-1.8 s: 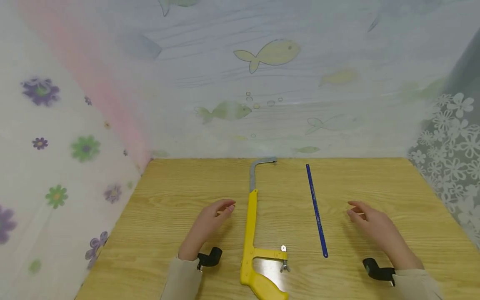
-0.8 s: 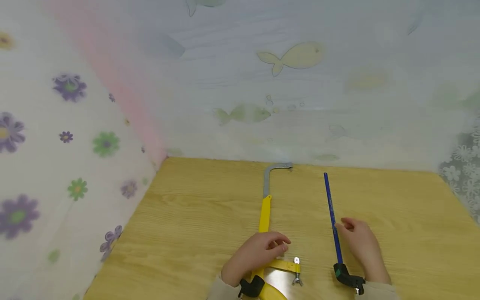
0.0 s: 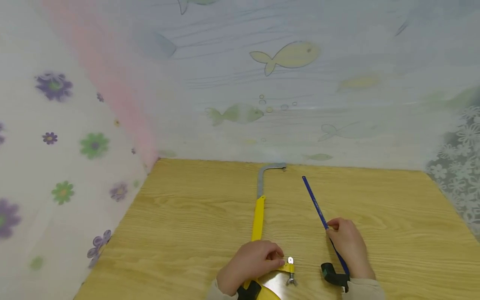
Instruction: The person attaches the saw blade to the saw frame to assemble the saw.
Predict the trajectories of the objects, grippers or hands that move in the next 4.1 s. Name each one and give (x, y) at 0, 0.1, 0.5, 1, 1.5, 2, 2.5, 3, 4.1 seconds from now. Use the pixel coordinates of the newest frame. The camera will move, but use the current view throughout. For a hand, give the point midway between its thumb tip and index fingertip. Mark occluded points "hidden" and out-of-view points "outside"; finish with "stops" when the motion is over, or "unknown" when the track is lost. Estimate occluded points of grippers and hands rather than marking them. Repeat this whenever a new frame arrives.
blue hacksaw blade: (324, 222) (324, 222) (324, 224) (321, 224) (321, 224) (318, 224) (319, 225) (319, 224) (301, 217)
right hand: (326, 227) (326, 227) (326, 228) (324, 228) (325, 228) (321, 231) (321, 230) (318, 228) (300, 217)

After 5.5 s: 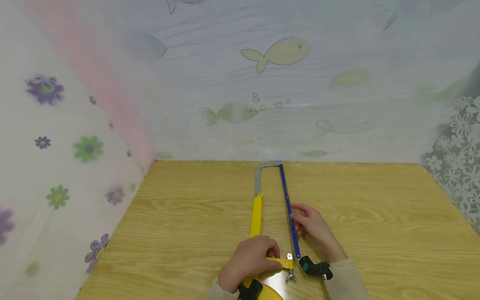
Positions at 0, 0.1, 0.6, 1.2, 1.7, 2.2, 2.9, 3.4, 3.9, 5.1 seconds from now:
right hand: (288, 210) (288, 210) (284, 213) (281, 232) (281, 238) (283, 238) (282, 238) (282, 239) (282, 239) (297, 252)

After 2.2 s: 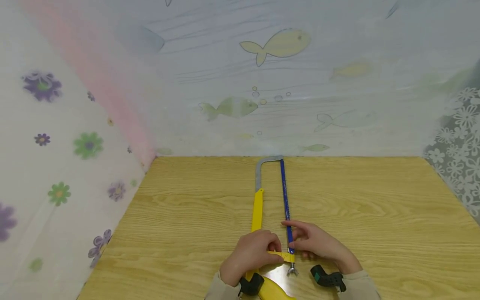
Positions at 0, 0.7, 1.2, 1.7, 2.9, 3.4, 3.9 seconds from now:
right hand: (284, 232) (283, 232) (283, 233) (283, 233) (298, 246) (297, 254) (302, 263)

